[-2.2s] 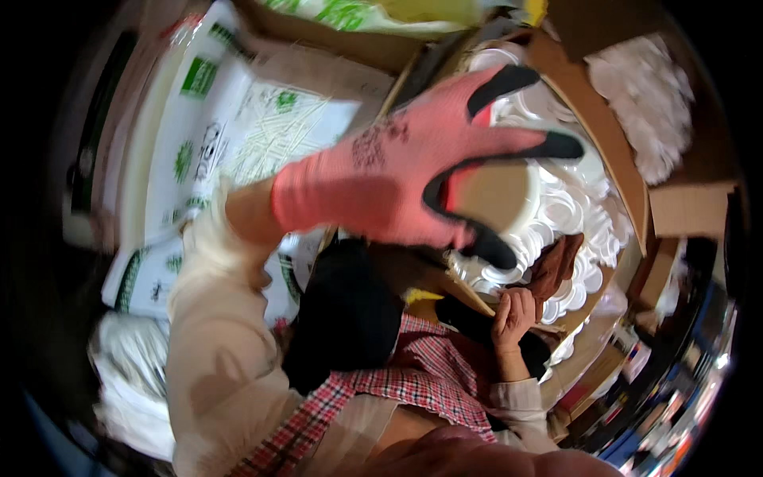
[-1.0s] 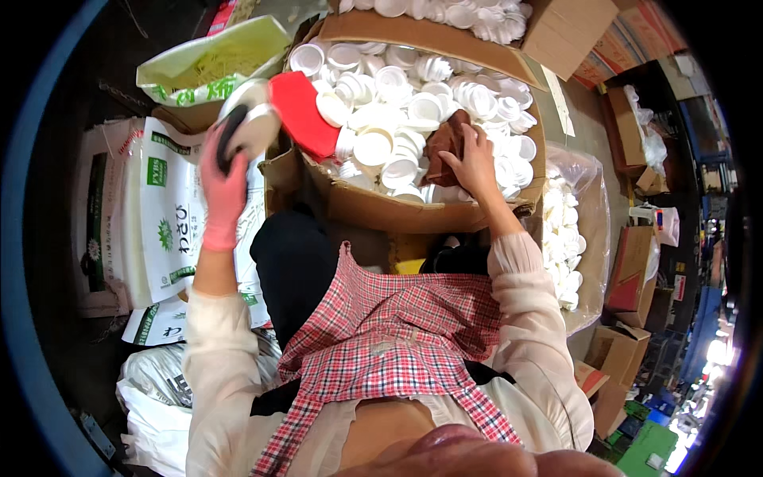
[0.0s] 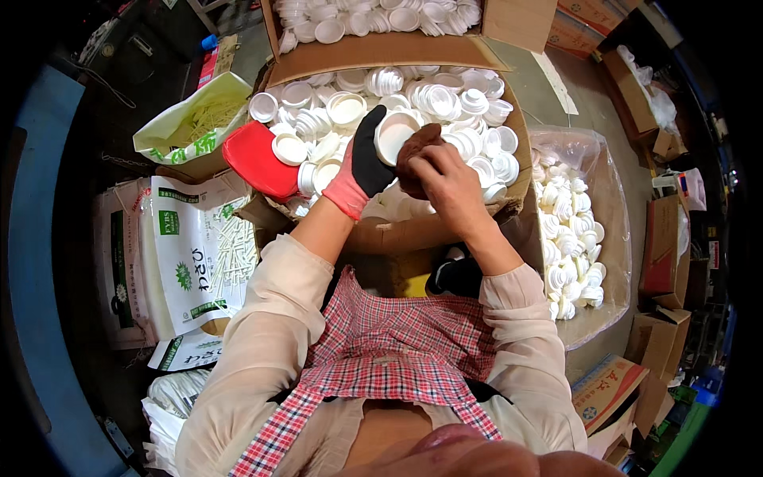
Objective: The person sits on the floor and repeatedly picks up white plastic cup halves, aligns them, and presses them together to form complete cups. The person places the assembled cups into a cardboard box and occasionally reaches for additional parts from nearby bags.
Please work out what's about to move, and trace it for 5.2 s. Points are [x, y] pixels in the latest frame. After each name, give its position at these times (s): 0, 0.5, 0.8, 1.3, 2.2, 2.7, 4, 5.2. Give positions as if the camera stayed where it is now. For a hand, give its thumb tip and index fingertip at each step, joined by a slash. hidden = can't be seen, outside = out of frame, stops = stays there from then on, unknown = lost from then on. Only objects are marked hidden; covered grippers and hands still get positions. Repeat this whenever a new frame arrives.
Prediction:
brown cloth: [416, 157] [439, 206] [460, 179] [453, 162] [399, 164] [453, 175] [424, 166] [361, 178]
shallow cream plastic cup half: [397, 137] [430, 150] [430, 151] [430, 151] hidden hidden hidden hidden
shallow cream plastic cup half: hidden [380, 126] [382, 120] [386, 116] [409, 132] [411, 145] hidden hidden
shallow cream plastic cup half: [347, 110] [347, 110] [347, 110] [347, 110] [347, 110] [347, 106] [410, 145] [370, 154]
left hand: [417, 154]/[399, 117] [424, 145]/[432, 130] [397, 119]/[393, 107] [385, 115]/[373, 98] [411, 176]/[423, 144] [348, 114]/[336, 86] [401, 126]/[405, 114] [327, 114]/[392, 134]
right hand: [424, 181]/[413, 162] [433, 171]/[434, 167] [487, 154]/[481, 151] [454, 153]/[465, 138] [411, 174]/[399, 160] [464, 182]/[453, 169] [430, 158]/[428, 141] [370, 199]/[356, 181]

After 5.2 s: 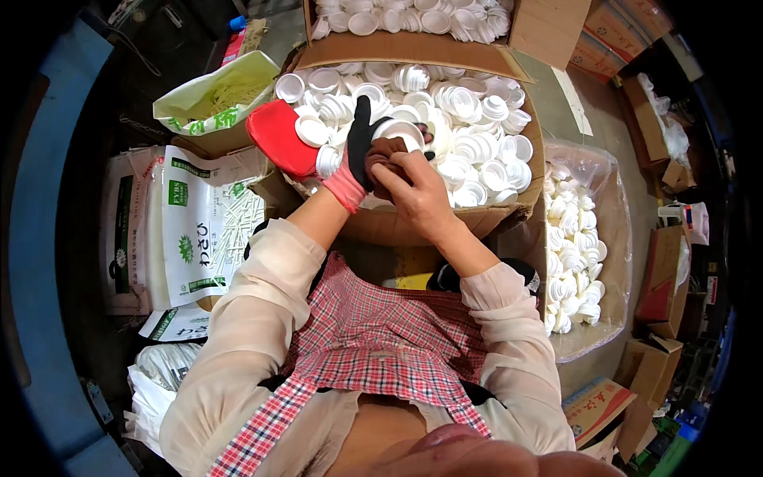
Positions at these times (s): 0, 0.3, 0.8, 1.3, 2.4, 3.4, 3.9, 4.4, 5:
brown cloth: [385, 163] [409, 162] [433, 156] [445, 196] [378, 171] [447, 176] [396, 167] [415, 163] [408, 177]
shallow cream plastic cup half: [399, 138] [398, 145] [421, 145] [406, 132] hidden hidden hidden hidden hidden
shallow cream plastic cup half: [311, 130] [311, 130] [311, 130] [311, 130] [398, 143] [395, 143] hidden hidden hidden
shallow cream plastic cup half: hidden hidden hidden hidden hidden [347, 126] [385, 130] [394, 145] [364, 114]
left hand: [358, 99]/[419, 126] [370, 106]/[411, 131] [418, 130]/[429, 127] [400, 112]/[389, 100] [361, 106]/[415, 131] [358, 120]/[337, 105] [377, 113]/[397, 107] [401, 137]/[401, 121] [317, 90]/[384, 91]
right hand: [391, 185]/[381, 165] [417, 150]/[412, 128] [442, 149]/[445, 128] [445, 184]/[437, 176] [386, 173]/[372, 158] [453, 161]/[451, 146] [403, 174]/[397, 155] [424, 143]/[424, 123] [433, 362]/[398, 357]

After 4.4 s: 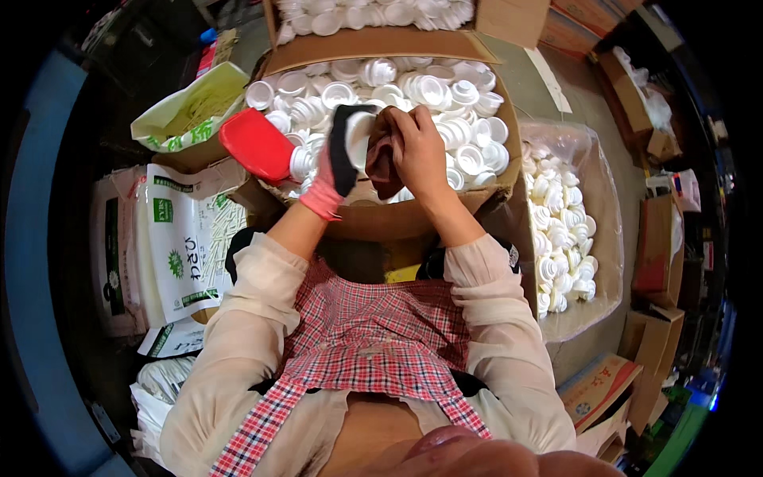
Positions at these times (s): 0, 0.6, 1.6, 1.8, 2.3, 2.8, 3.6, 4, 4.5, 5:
brown cloth: [383, 155] [414, 155] stops
shallow cream plastic cup half: [361, 140] [328, 113] [384, 123] [377, 121] [384, 113] [351, 119] [371, 130] [370, 133] [377, 131] [409, 148]
ribbed white plastic cup half: hidden hidden [430, 127] [437, 133] [402, 167] [421, 122] [426, 123] [386, 138] [385, 135] [413, 151]
left hand: [368, 131]/[366, 115] [281, 95]/[346, 88] [381, 132]/[369, 99] [377, 134]/[359, 98] [359, 117]/[368, 83] [307, 93]/[364, 80] [360, 109]/[384, 98] [367, 117]/[394, 100] [395, 144]/[398, 104] [404, 157]/[403, 126]
right hand: [392, 135]/[389, 115] [402, 353]/[364, 351] [445, 134]/[446, 102] [440, 156]/[437, 118] [412, 187]/[391, 150] [437, 150]/[439, 97] [417, 158]/[435, 99] [399, 169]/[391, 124] [399, 159]/[401, 109] [432, 115]/[422, 127]

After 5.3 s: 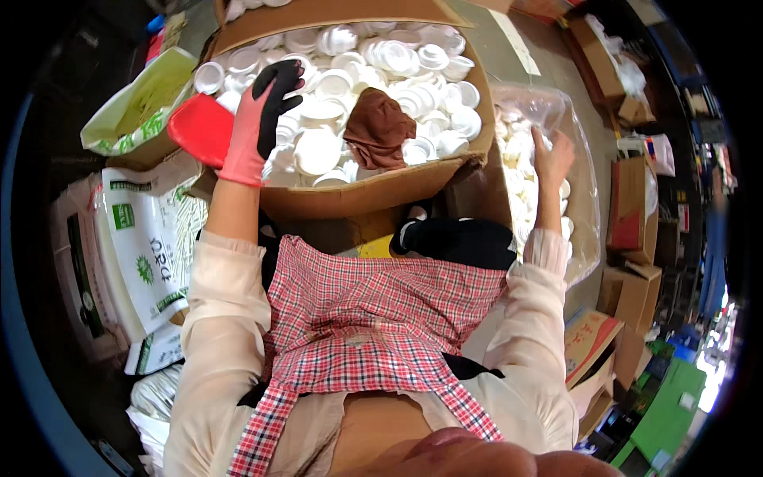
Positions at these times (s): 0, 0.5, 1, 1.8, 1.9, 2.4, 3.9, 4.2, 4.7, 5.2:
red zip pouch: [200, 128] [200, 128] [205, 131] [224, 105] [224, 105] [227, 105] [201, 131] stops
shallow cream plastic cup half: hidden hidden hidden hidden hidden hidden [331, 89] [290, 89] [239, 87] [279, 91]
left hand: [287, 76]/[297, 64] [271, 96]/[261, 91] [194, 109]/[180, 98] [199, 107]/[198, 93] [198, 108]/[199, 93] [207, 102]/[199, 87] [263, 85]/[269, 80] [235, 80]/[282, 64] [194, 81]/[239, 57] [234, 83]/[279, 54]
right hand: [531, 124]/[550, 125] [320, 168]/[308, 131] [227, 162]/[213, 150] [242, 127]/[230, 118] [243, 126]/[232, 116] [251, 121]/[237, 108] [339, 84]/[347, 81] [308, 73]/[309, 64] [349, 109]/[335, 103] [365, 99]/[360, 59]

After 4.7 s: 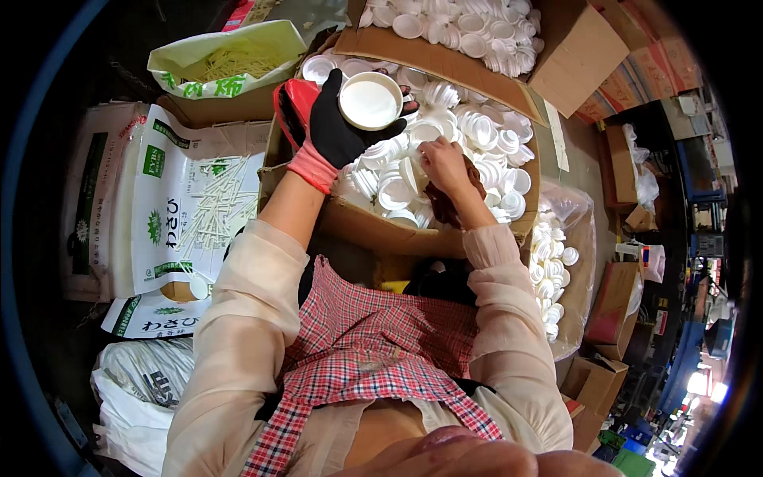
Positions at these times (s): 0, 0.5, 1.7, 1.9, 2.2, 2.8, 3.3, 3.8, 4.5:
shallow cream plastic cup half: [370, 101] [420, 129] [433, 134] [437, 146] [446, 155] [451, 158] [462, 178] hidden hidden
ribbed white plastic cup half: [426, 137] [468, 150] [490, 181] [469, 175] [462, 168] [455, 163] [463, 181] hidden hidden
left hand: [329, 70]/[383, 74] [391, 101]/[430, 97] [419, 124]/[438, 105] [420, 134]/[445, 117] [430, 135]/[463, 127] [462, 174]/[464, 133] [458, 191]/[458, 161] [381, 107]/[388, 100] [385, 131]/[375, 106]
right hand: [428, 160]/[418, 150] [480, 169]/[481, 133] [482, 210]/[500, 160] [454, 202]/[490, 158] [447, 193]/[486, 156] [445, 195]/[487, 150] [495, 157]/[473, 157] [543, 233]/[558, 229] [422, 154]/[428, 146]

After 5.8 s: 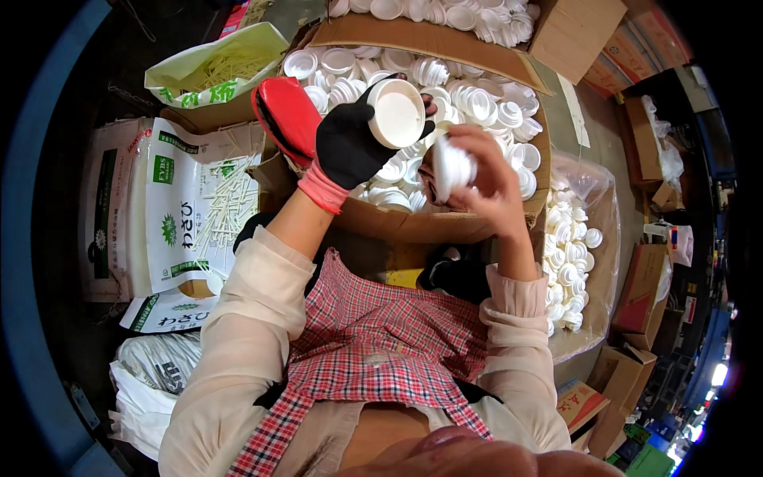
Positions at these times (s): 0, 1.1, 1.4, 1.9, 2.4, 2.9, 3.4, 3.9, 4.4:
brown cloth: [432, 179] [432, 179] [432, 179] [432, 179] [432, 179] [432, 179] [432, 179] [432, 179] [452, 172]
shallow cream plastic cup half: [396, 113] [411, 129] [405, 129] [406, 132] [408, 135] [438, 152] [447, 156] hidden hidden
ribbed white plastic cup half: [452, 167] [426, 139] [428, 139] [428, 140] [427, 140] [442, 156] [448, 158] hidden hidden
left hand: [365, 103]/[405, 82] [426, 138]/[431, 99] [420, 146]/[422, 106] [421, 138]/[428, 96] [407, 130]/[428, 96] [449, 169]/[449, 118] [434, 142]/[450, 121] [421, 131]/[431, 123] [435, 164]/[442, 136]
right hand: [455, 190]/[454, 144] [424, 171]/[442, 122] [421, 171]/[451, 121] [414, 170]/[455, 122] [411, 170]/[456, 129] [487, 113]/[444, 136] [457, 166]/[453, 149] [554, 273]/[560, 276] [564, 256]/[570, 264]

